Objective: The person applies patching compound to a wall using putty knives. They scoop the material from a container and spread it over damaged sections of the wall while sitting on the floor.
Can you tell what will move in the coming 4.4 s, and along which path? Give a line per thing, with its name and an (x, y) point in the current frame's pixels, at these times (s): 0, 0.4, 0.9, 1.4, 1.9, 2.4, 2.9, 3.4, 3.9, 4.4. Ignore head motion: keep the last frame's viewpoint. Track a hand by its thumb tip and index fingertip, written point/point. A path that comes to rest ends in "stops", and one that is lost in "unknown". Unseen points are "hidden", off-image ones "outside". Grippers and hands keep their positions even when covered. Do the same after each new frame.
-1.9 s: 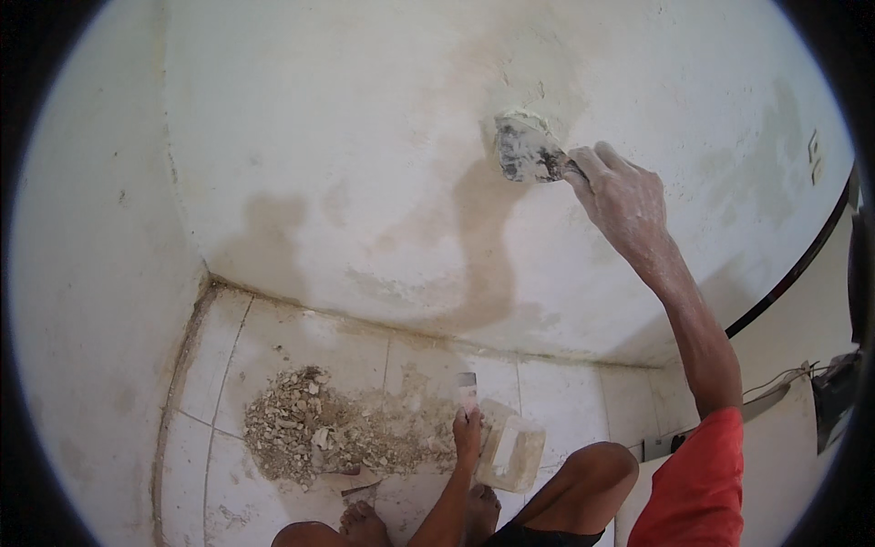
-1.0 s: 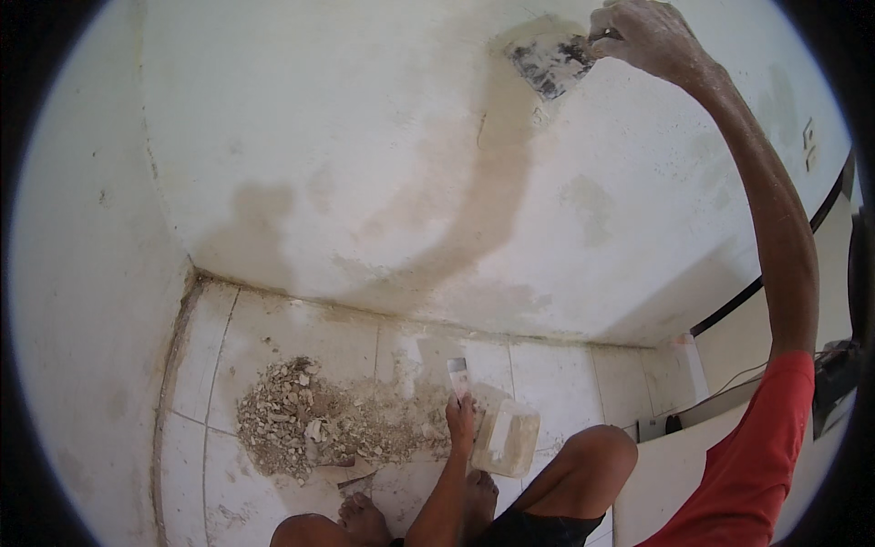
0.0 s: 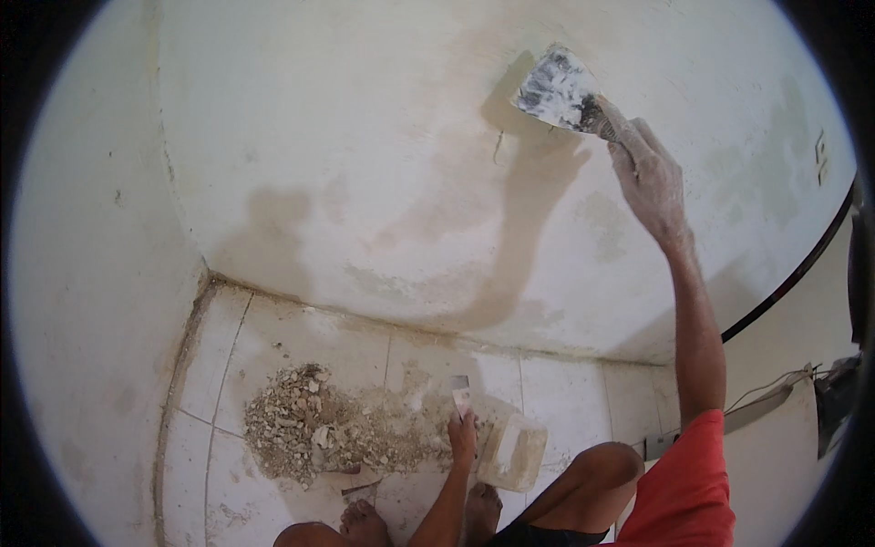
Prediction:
wide putty knife with black handle: (571, 101) (540, 61) (642, 98) (544, 39) (503, 147) (552, 245) (583, 296) (572, 320) (567, 326) (636, 155)
narrow putty knife: (462, 401) (462, 400) (462, 399) (463, 400) (451, 401) (455, 391) (489, 330) (530, 338) (539, 344) (478, 322)
left hand: (469, 411)/(473, 414) (469, 409)/(473, 409) (471, 409)/(474, 411) (470, 408)/(474, 409) (460, 411)/(462, 416) (456, 403)/(465, 410) (478, 343)/(485, 348) (519, 350)/(520, 361) (524, 354)/(523, 366) (471, 334)/(483, 347)
right hand: (619, 150)/(611, 103) (600, 96)/(566, 67) (669, 149)/(657, 114) (553, 83)/(552, 52) (509, 200)/(512, 162) (569, 286)/(564, 250) (594, 328)/(587, 331) (596, 347)/(592, 330) (593, 345)/(588, 328) (643, 206)/(647, 167)

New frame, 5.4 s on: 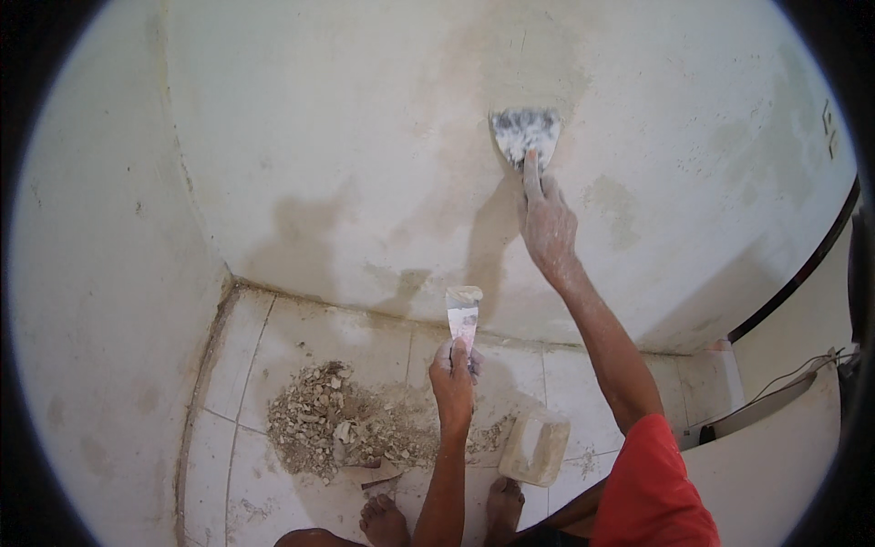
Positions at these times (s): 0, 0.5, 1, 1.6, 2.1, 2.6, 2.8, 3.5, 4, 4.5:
wide putty knife with black handle: (528, 145) (586, 64) (514, 151) (581, 77) (522, 300) (573, 169) (571, 112) (622, 78) (546, 146) (594, 117)
narrow putty knife: (462, 328) (472, 331) (465, 330) (472, 325) (468, 325) (440, 315) (440, 321) (445, 321) stops
left hand: (459, 341)/(474, 352) (468, 342)/(483, 354) (463, 343)/(478, 356) (471, 340)/(485, 353) (465, 339)/(477, 348) (439, 334)/(455, 333) (438, 337)/(455, 338) (445, 337)/(459, 340) stops
right hand: (520, 195)/(534, 153) (579, 115)/(592, 70) (529, 204)/(523, 158) (577, 111)/(588, 70) (580, 326)/(545, 297) (619, 219)/(597, 175) (625, 155)/(596, 114) (623, 127)/(625, 89) (546, 195)/(548, 155) (584, 163)/(599, 121)

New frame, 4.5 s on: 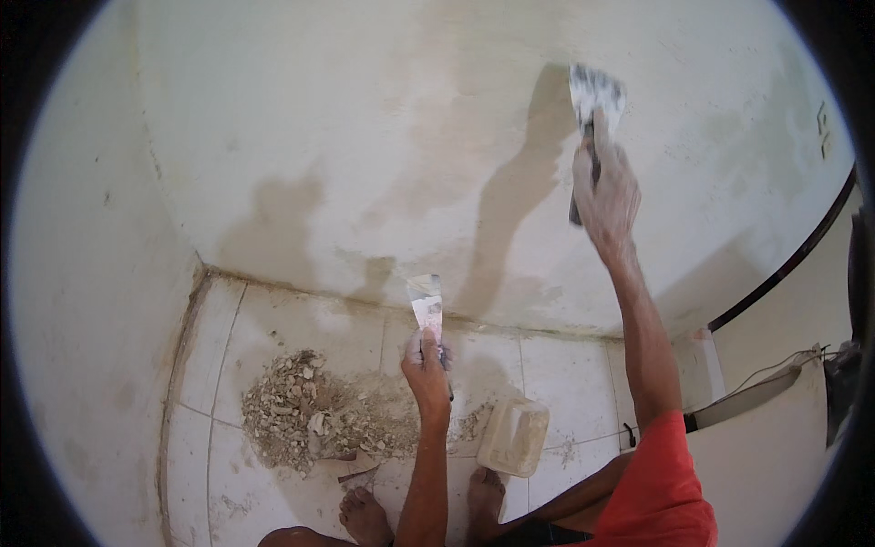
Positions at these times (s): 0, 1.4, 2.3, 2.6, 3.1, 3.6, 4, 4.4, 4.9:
wide putty knife with black handle: (596, 107) (659, 101) (547, 198) (583, 75) (606, 112) (587, 161) (580, 64) (550, 180) (549, 161)
right hand: (582, 153)/(601, 111) (678, 149)/(663, 109) (558, 237)/(561, 199) (573, 126)/(590, 87) (601, 160)/(611, 122) (591, 199)/(595, 161) (567, 108)/(587, 71) (549, 214)/(560, 174) (592, 203)/(579, 163)

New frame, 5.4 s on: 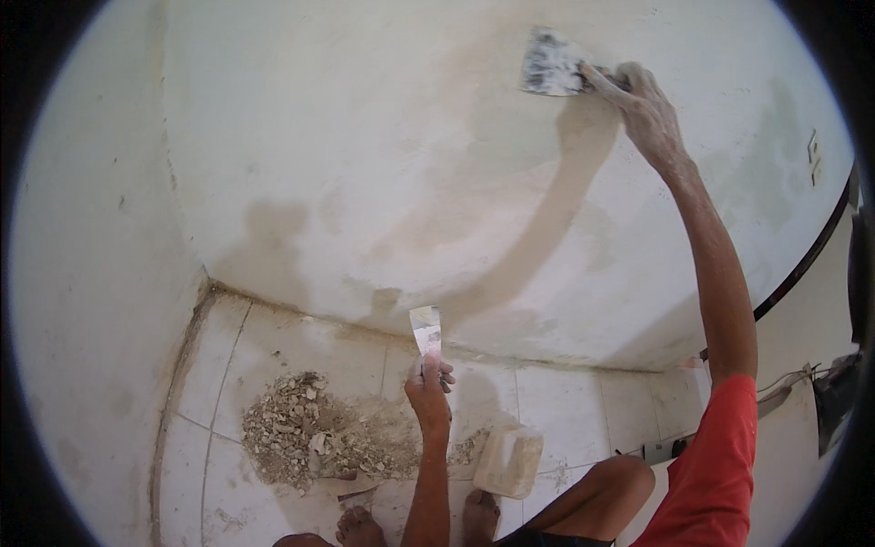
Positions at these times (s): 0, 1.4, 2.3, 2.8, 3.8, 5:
wide putty knife with black handle: (565, 68) (532, 95) (485, 313) (590, 87) (530, 64) (502, 142)
right hand: (623, 102)/(586, 72) (518, 138)/(531, 104) (535, 340)/(505, 318) (600, 151)/(597, 108) (588, 91)/(546, 66) (500, 191)/(506, 153)

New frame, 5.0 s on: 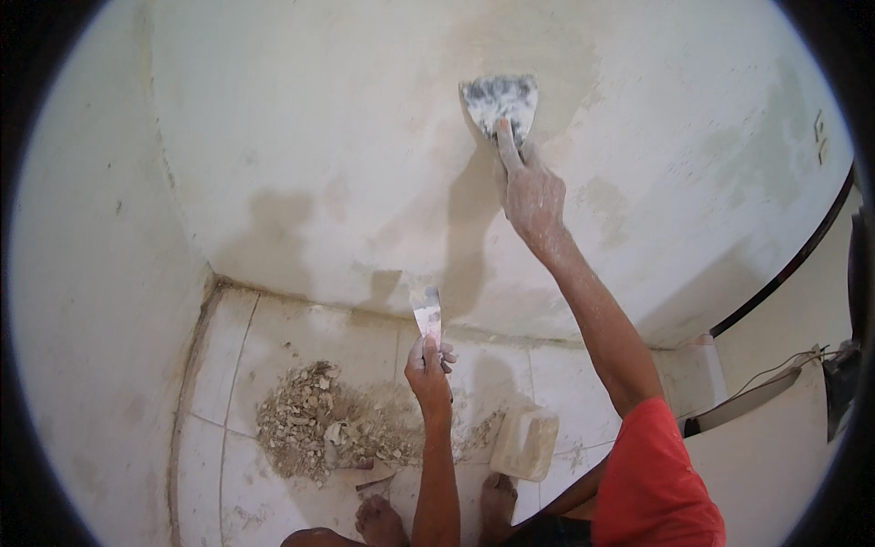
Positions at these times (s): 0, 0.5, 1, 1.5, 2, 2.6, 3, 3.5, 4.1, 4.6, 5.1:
wide putty knife with black handle: (502, 114) (592, 73) (517, 181) (464, 79) (530, 85) (601, 98) (450, 25) (531, 34) (638, 60) (454, 119) (514, 125)
right hand: (502, 166)/(507, 125) (575, 115)/(589, 81) (529, 227)/(523, 186) (532, 108)/(486, 77) (591, 113)/(551, 87) (645, 132)/(611, 100) (512, 33)/(488, 16) (598, 53)/(565, 32) (684, 96)/(659, 64) (515, 157)/(478, 128) (574, 165)/(537, 132)

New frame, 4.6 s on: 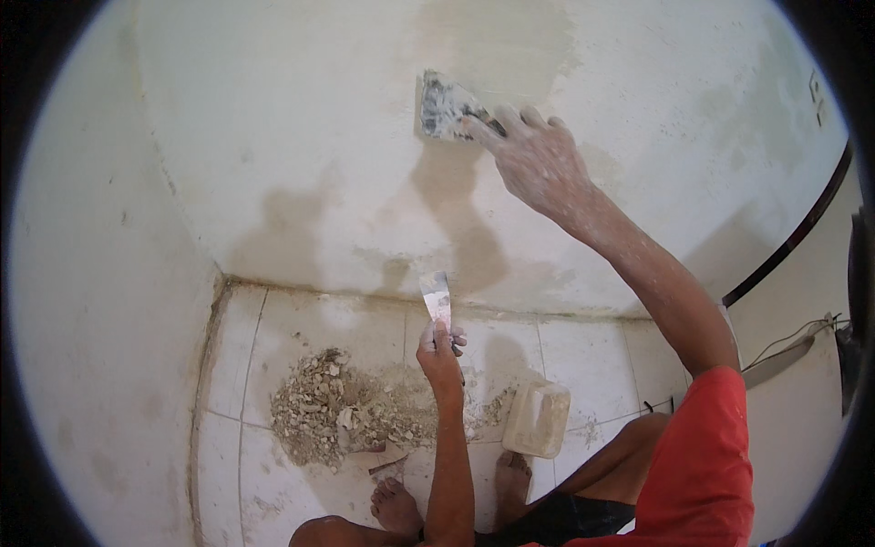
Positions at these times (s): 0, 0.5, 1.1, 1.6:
wide putty knife with black handle: (455, 112) (513, 115) (610, 139) (483, 145)
narrow putty knife: (439, 308) (441, 307) (440, 306) (418, 327)
left hand: (441, 322)/(456, 323) (443, 323)/(455, 320) (441, 321)/(452, 322) (422, 337)/(435, 339)
right hand: (515, 147)/(479, 120) (572, 153)/(535, 122) (635, 185)/(613, 146) (469, 191)/(488, 153)

